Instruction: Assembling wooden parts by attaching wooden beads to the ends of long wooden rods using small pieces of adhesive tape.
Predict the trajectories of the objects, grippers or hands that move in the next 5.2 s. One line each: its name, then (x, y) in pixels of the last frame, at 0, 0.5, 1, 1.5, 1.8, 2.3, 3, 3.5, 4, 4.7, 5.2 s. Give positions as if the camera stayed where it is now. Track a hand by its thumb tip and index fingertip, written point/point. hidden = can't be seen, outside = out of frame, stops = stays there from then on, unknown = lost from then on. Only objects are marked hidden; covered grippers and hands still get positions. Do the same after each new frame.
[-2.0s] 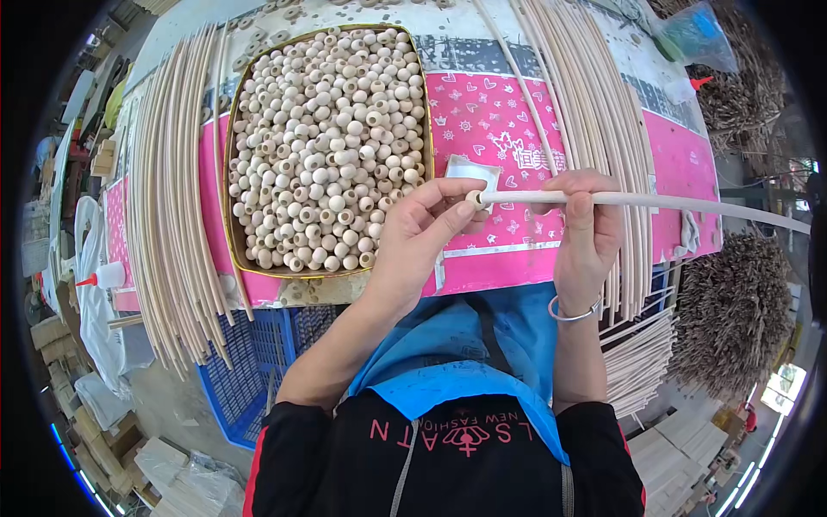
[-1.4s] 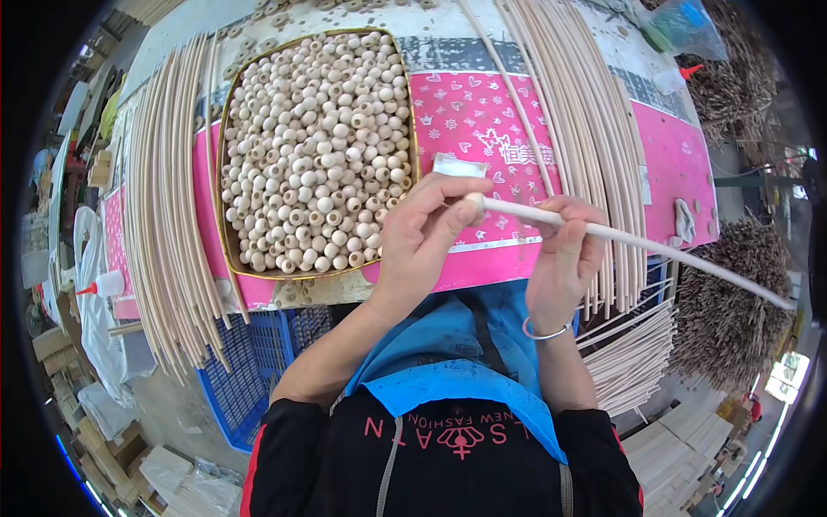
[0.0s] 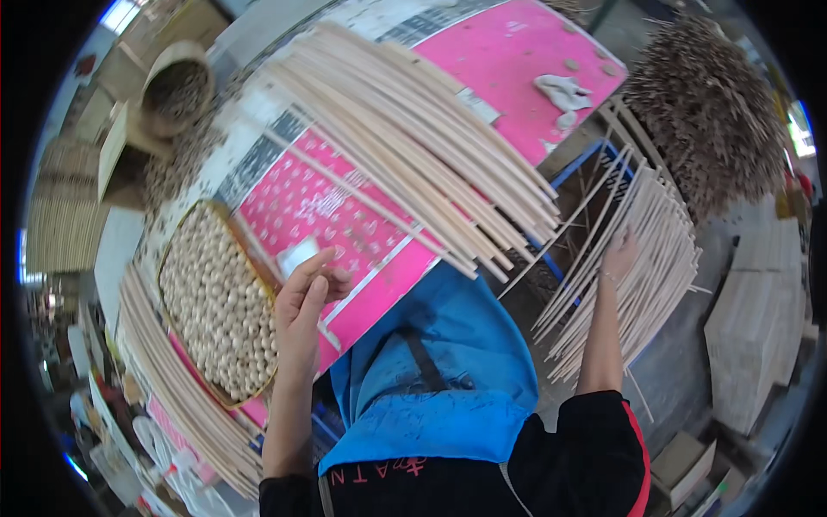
long wooden rod: hidden hidden (393, 96) (283, 129) (279, 138) (352, 135) (335, 177) (342, 188) (360, 226) (358, 276) (400, 269)
round wooden bead: hidden hidden hidden hidden (242, 296) (263, 295) (283, 278) (284, 285) (261, 281) (227, 275) (219, 209)
left hand: (320, 278)/(331, 253) (251, 316)/(251, 291) (233, 284)/(226, 272) (238, 279)/(233, 272) (239, 302)/(242, 284) (263, 299)/(263, 278) (281, 287)/(284, 268) (285, 294)/(285, 277) (268, 287)/(259, 260) (229, 282)/(222, 261) (208, 222)/(218, 183)
right hand: (617, 230)/(630, 223) (473, 202)/(475, 188) (459, 175)/(454, 165) (280, 241)/(289, 233) (278, 253)/(287, 245) (309, 207)/(315, 210) (320, 187)/(311, 205) (308, 217)/(304, 229) (345, 229)/(330, 234) (498, 275)/(491, 260) (492, 302)/(485, 297)

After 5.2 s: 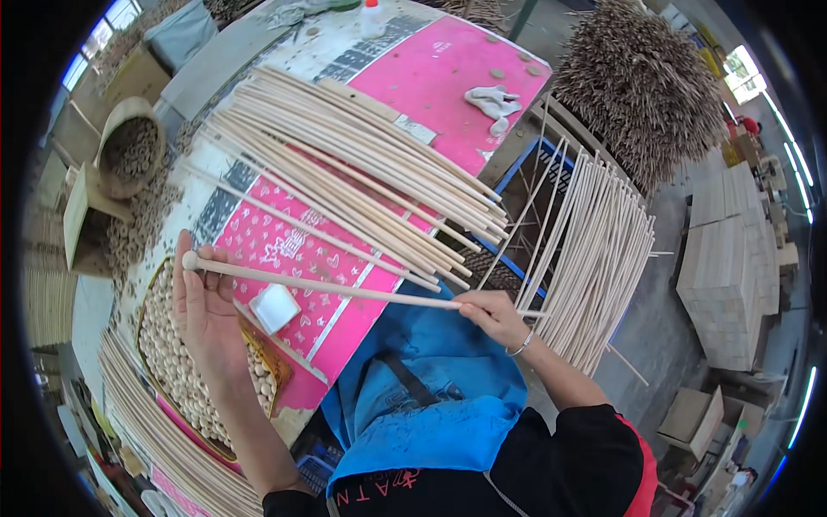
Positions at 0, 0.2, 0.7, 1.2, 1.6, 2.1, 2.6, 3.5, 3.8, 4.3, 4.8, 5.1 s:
long wooden rod: (368, 293) (364, 261) (577, 227) hidden hidden hidden hidden hidden hidden hidden hidden hidden
round wooden bead: (191, 261) (214, 195) hidden hidden hidden hidden hidden hidden hidden hidden hidden hidden
long wooden rod: hidden hidden hidden hidden (382, 75) (291, 134) (286, 169) (311, 212) (319, 230) (387, 226) (502, 273) (467, 270)
round wooden bead: hidden hidden hidden hidden hidden (215, 332) (244, 353) (261, 333) (264, 332) (250, 352) (272, 282) (260, 229)
left hand: (184, 275)/(186, 237) (183, 256)/(181, 170) (279, 307)/(286, 279) (260, 350)/(261, 326) (215, 340)/(207, 323) (214, 335)/(206, 324) (243, 358)/(238, 340) (265, 338)/(259, 323) (269, 338)/(265, 324) (263, 353)/(254, 336) (264, 284)/(259, 249) (267, 225)/(262, 190)
right hand: (461, 308)/(453, 306) (474, 301)/(460, 312) (566, 224)/(582, 215) (423, 206)/(422, 198) (411, 174)/(400, 164) (309, 234)/(321, 230) (263, 285)/(265, 278) (279, 260)/(277, 263) (271, 286)/(272, 288) (303, 295)/(295, 303) (377, 278)/(351, 270) (482, 306)/(493, 275)

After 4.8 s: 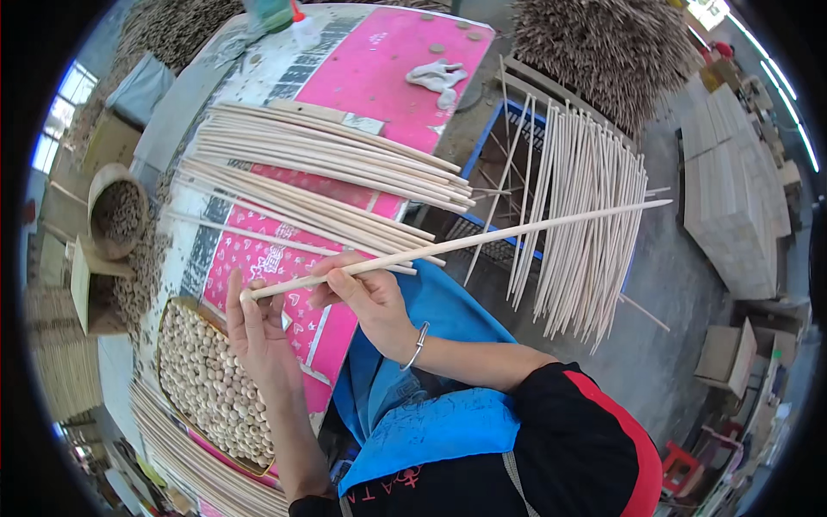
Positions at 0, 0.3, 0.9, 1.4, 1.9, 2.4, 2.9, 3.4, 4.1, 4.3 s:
long wooden rod: (465, 242) (436, 247) (429, 262) (411, 250) (553, 205) hidden hidden hidden hidden hidden
round wooden bead: (247, 297) (226, 253) (262, 156) (275, 92) hidden hidden hidden hidden hidden hidden
bead-tipped wooden rod: hidden (481, 181) (481, 181) (481, 181) (481, 181) (463, 175) (519, 186) (554, 188) hidden hidden
left hand: (243, 301)/(235, 271) (229, 248)/(222, 218) (239, 158)/(244, 139) (319, 51)/(336, 41) (360, 206)/(353, 181) (335, 255)/(335, 231) (354, 243)/(358, 221) unknown
right hand: (335, 273)/(313, 271) (445, 280)/(447, 246) (501, 307)/(510, 286) (507, 314)/(497, 314) (549, 197)/(558, 182) (498, 202)/(496, 204) (574, 264)/(572, 259) (557, 273)/(555, 267) (455, 227)/(449, 214) (447, 210)/(445, 205)

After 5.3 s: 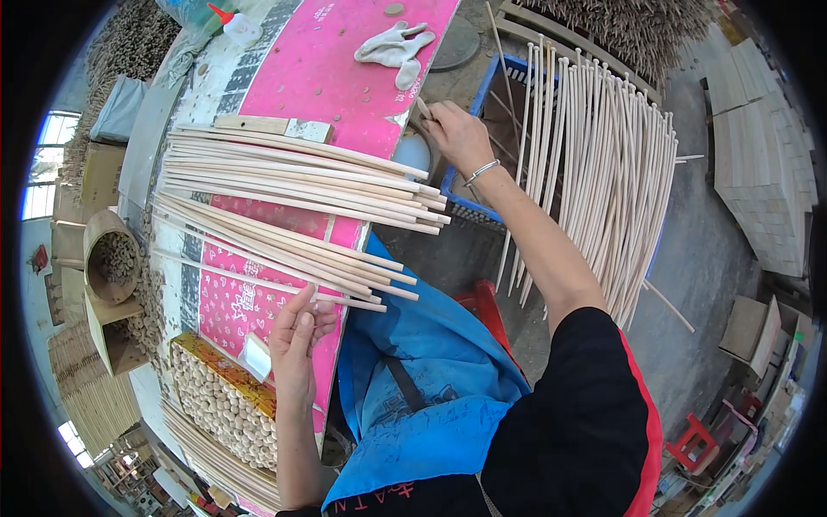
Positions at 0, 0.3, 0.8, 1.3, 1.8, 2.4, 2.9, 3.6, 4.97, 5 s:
long wooden rod: hidden hidden hidden (301, 124) (170, 287) (161, 339) (166, 267) (157, 295) (188, 354) (188, 354)
left hand: (309, 311)/(311, 286) (305, 311)/(309, 285) (276, 331)/(276, 304) (231, 406)/(223, 385) (258, 384)/(247, 379) (240, 398)/(232, 388) (248, 406)/(247, 394) (249, 408)/(244, 392) (238, 397)/(238, 381) (239, 397)/(239, 380)
right hand: (424, 126)/(433, 118) (457, 150)/(463, 127) (413, 183)/(403, 168) (375, 134)/(373, 124) (232, 351)/(231, 345) (228, 363)/(229, 352) (209, 339)/(209, 332) (228, 360)/(228, 355) (209, 372)/(214, 366) (209, 372)/(214, 367)

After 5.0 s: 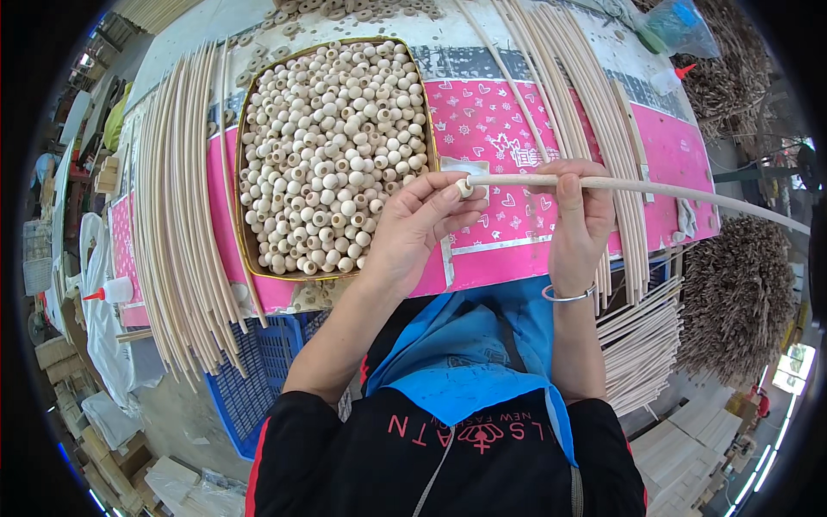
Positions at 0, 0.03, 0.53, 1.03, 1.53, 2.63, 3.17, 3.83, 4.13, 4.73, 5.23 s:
long wooden rod: (642, 186) (642, 186) (642, 198) (612, 241) (555, 250) (634, 309) hidden hidden hidden hidden hidden
round wooden bead: (465, 187) (465, 187) (458, 195) (472, 154) (438, 112) hidden hidden hidden hidden hidden hidden
long wooden rod: hidden hidden hidden hidden hidden hidden hidden (640, 128) (641, 141) (617, 112) (667, 167)
round wooden bead: hidden hidden hidden hidden hidden hidden hidden hidden hidden (425, 168) (471, 168)
left hand: (452, 184)/(466, 177) (452, 185)/(467, 177) (453, 191)/(464, 186) (494, 162)/(484, 134) (449, 110)/(464, 99) (609, 155)/(607, 113) (503, 193)/(509, 179) (401, 175)/(412, 156) (409, 161)/(411, 152) (425, 175)/(431, 155) (467, 170)/(473, 161)
right hand: (570, 175)/(555, 171) (569, 176)/(554, 172) (557, 192)/(549, 188) (553, 209)/(540, 198) (594, 330)/(600, 317) (595, 353)/(592, 343) (646, 292)/(655, 280) (638, 212)/(635, 199) (553, 163)/(552, 163) (520, 140)/(522, 138) (639, 155)/(616, 150)

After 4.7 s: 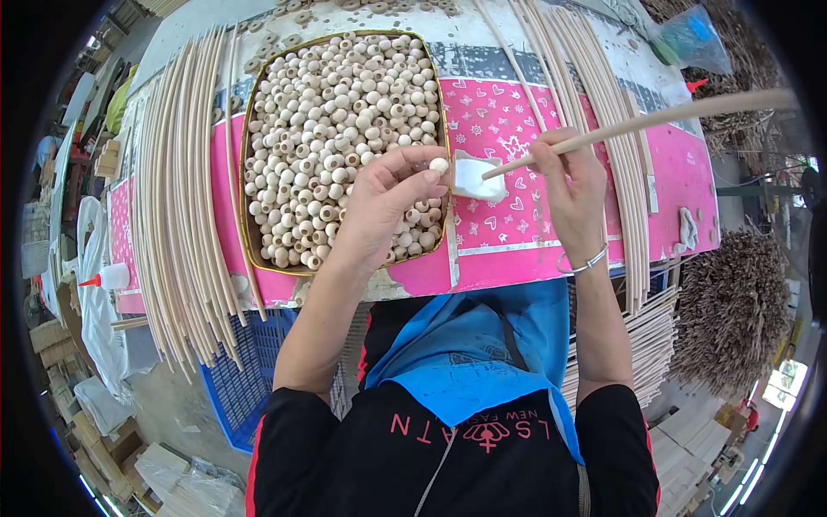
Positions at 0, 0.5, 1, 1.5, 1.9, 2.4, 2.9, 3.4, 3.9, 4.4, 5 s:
long wooden rod: (633, 125) (678, 183) (666, 209) (666, 231) (615, 248) (571, 258) (578, 264) (625, 366) hidden hidden hidden
round wooden bead: (438, 167) (484, 170) (500, 182) (508, 195) (495, 155) (462, 117) (555, 103) hidden hidden hidden hidden
long wooden rod: hidden hidden hidden hidden hidden hidden hidden hidden hidden (595, 150) (639, 129)
left hand: (438, 175)/(444, 154) (480, 172)/(486, 163) (492, 181)/(501, 176) (497, 192)/(504, 187) (521, 161)/(515, 136) (464, 103)/(497, 108) (606, 132)/(596, 80) (545, 248)/(550, 222) (527, 260)/(538, 236) (410, 146)/(418, 127) (426, 136)/(422, 128)
right hand: (536, 146)/(537, 144) (652, 169)/(630, 163) (641, 198)/(620, 189) (637, 226)/(617, 217) (576, 246)/(558, 239) (598, 323)/(601, 315) (565, 340)/(548, 336) (632, 350)/(640, 358) (598, 242)/(602, 240) (615, 236)/(614, 233) (556, 149)/(548, 148)

